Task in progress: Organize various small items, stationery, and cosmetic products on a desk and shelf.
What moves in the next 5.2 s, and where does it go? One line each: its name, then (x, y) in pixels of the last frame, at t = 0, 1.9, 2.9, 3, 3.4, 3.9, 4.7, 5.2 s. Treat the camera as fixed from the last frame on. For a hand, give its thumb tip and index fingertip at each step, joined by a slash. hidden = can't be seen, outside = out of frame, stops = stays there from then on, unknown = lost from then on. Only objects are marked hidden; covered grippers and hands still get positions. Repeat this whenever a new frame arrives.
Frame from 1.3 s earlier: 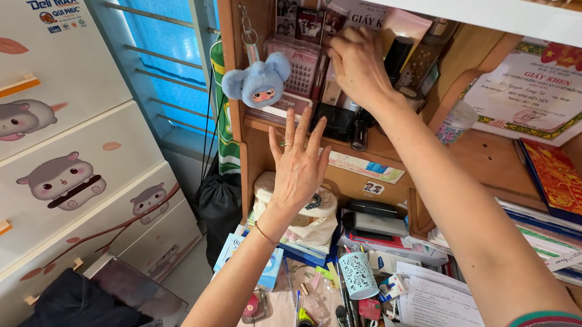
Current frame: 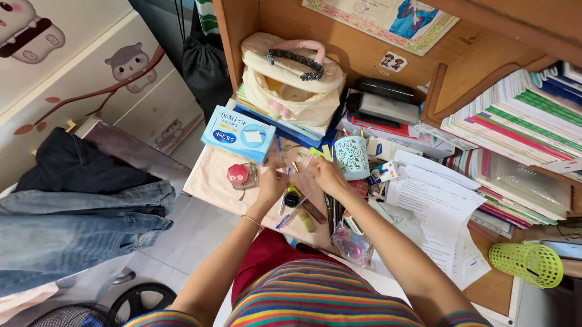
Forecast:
small round black cosmetic jar: (291, 198) (291, 198) (317, 141) (324, 130) outside outside hidden hidden
clear square eyeshadow palette: (246, 179) (246, 179) (246, 179) (246, 179) (246, 179) (246, 179) (247, 174) (289, 163)
round red blush compact: (237, 174) (237, 174) (237, 174) (237, 174) (237, 174) (237, 174) (241, 175) (266, 168)
left hand: (286, 174)/(284, 166) outside (299, 142)/(318, 149) (302, 131)/(325, 136) (330, 32)/(339, 7) (275, 52)/(283, 33) (250, 188)/(235, 165) (280, 172)/(274, 165)
right hand: (315, 167)/(313, 161) (396, 85)/(394, 68) (320, 157)/(324, 129) (325, 148)/(332, 115) outside outside (304, 180)/(300, 178) (298, 166)/(297, 155)

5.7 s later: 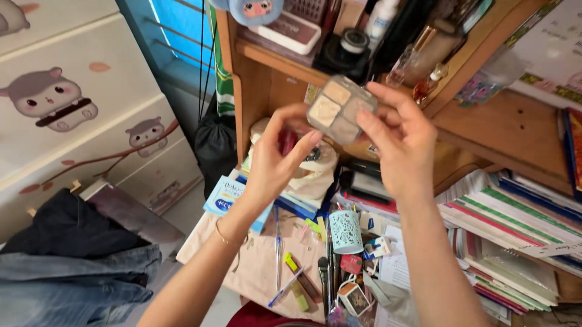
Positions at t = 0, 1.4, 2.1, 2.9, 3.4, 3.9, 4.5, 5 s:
small round black cosmetic jar: (354, 42) (399, 8) (360, 30) (370, 30) hidden hidden hidden hidden
clear square eyeshadow palette: (341, 109) (345, 40) (345, 40) (345, 40) hidden hidden hidden hidden
round red blush compact: (287, 142) hidden (303, 84) (323, 76) (308, 14) hidden hidden hidden
light blue perforated pen cup: (346, 232) (346, 232) (346, 232) (346, 232) (346, 232) (346, 232) (355, 236) (381, 257)
left hand: (315, 131)/(308, 124) (327, 68)/(318, 93) (298, 57)/(331, 63) (292, 63)/(326, 59) (306, 85)/(308, 67) (274, 168)/(284, 163) (294, 257)/(298, 251) (331, 259)/(339, 259)
right hand: (362, 114)/(369, 88) (393, 23)/(411, 8) (362, 35)/(379, 14) (329, 112)/(334, 83) (324, 41)/(327, 30) (341, 169)/(342, 161) (364, 223)/(356, 227) (403, 246)/(372, 246)

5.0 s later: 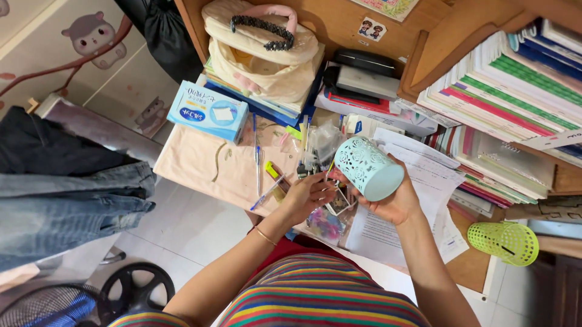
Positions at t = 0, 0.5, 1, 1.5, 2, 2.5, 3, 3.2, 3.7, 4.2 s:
light blue perforated pen cup: (368, 169) (293, 182) (228, 159) stops
clear plastic zip bag: (325, 141) (325, 141) (325, 126) (290, 148) (278, 144) (292, 138) (322, 138) (334, 140) (356, 151) (363, 169)
left hand: (316, 174)/(326, 174) (303, 192)/(285, 174) (245, 170)/(202, 156) (266, 141)/(274, 132) (255, 153)/(252, 129) (255, 148)/(269, 139) (279, 153)/(285, 132) (290, 152)/(291, 150) (299, 156)/(305, 156) (319, 166)/(321, 173)
right hand: (392, 155)/(357, 157) (329, 187)/(331, 158) (340, 143)/(339, 134) (325, 142)/(331, 122) (301, 140)/(300, 133) (323, 128)/(319, 122) (360, 120)/(345, 118) (378, 122)/(352, 123) (401, 137)/(376, 130) (410, 152)/(383, 149)

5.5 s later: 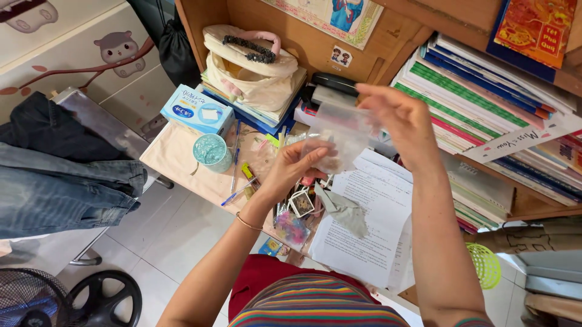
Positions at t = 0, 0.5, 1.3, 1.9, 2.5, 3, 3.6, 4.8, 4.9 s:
clear plastic zip bag: (340, 135) (329, 113) (318, 108) (329, 132) (332, 118) (333, 131) (330, 122) (324, 123) (320, 123)
left hand: (322, 154)/(331, 150) (320, 145)/(327, 138) (305, 135)/(315, 126) (316, 143)/(323, 134) (320, 145)/(325, 134) (313, 137)/(317, 133) (313, 130)/(320, 127) (318, 137)/(319, 132) (316, 133)/(313, 127)
right hand: (372, 100)/(359, 92) (362, 106)/(359, 90) (336, 132)/(327, 130) (338, 138)/(333, 131) (337, 141)/(333, 135) (340, 139)/(336, 137) (338, 138)/(335, 131) (345, 118)/(341, 115) (342, 118)/(341, 117)

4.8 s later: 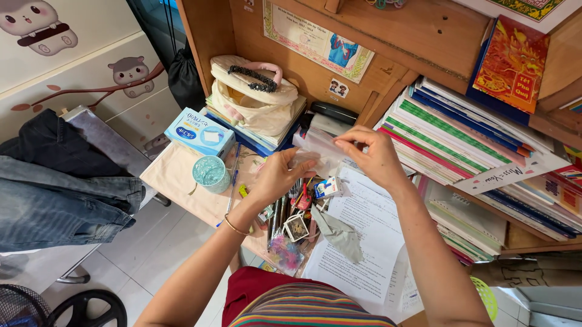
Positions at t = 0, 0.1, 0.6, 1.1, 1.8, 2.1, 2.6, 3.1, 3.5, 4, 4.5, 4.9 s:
clear plastic zip bag: (320, 151) (317, 151) (310, 142) (309, 142) (311, 145) (310, 144) (311, 144) (312, 145) stops
left hand: (314, 164)/(315, 158) (313, 160)/(310, 154) (312, 152)/(319, 149) (321, 151)/(316, 150) (320, 157)/(317, 153) (321, 159)/(317, 152) (322, 159)/(319, 154) (322, 159)/(321, 154) (323, 160)/(324, 154) (322, 159)/(324, 153) stops
right hand: (340, 146)/(337, 143) (338, 147)/(336, 145) (330, 149)/(333, 148) (327, 157)/(326, 150) (328, 156)/(327, 151) (326, 161)/(327, 153) (326, 163)/(327, 154) (329, 162)/(328, 155) (332, 162)/(332, 156) (330, 162)/(329, 153) (331, 156)/(334, 153) (329, 154)/(333, 151)

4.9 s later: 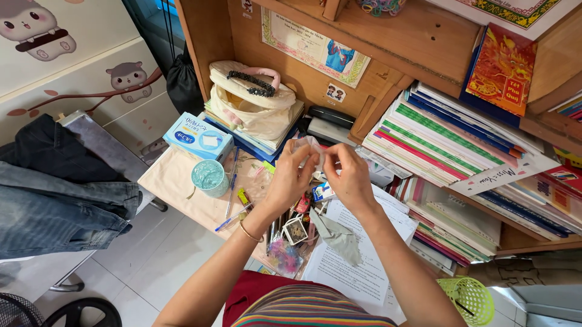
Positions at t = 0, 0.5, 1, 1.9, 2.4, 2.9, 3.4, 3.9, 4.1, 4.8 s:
clear plastic zip bag: (309, 152) (328, 146) (331, 158) (329, 160) (320, 161) (312, 169) (296, 157) (261, 156) (231, 149) (227, 169)
left hand: (315, 159)/(314, 159) (313, 157)/(316, 147) (315, 161)/(318, 158) (320, 165)/(318, 163) (318, 162)/(319, 157) (311, 165)/(312, 166) (292, 154)/(295, 155) (249, 152)/(256, 152) (221, 144)/(230, 143) (222, 177)/(222, 173)
right hand: (325, 157)/(329, 154) (331, 161)/(328, 155) (335, 167)/(329, 157) (338, 166)/(332, 159) (336, 164)/(330, 157) (326, 167)/(322, 164) (305, 155)/(307, 152) (275, 151)/(277, 151) (238, 160)/(239, 144) (238, 173)/(241, 167)

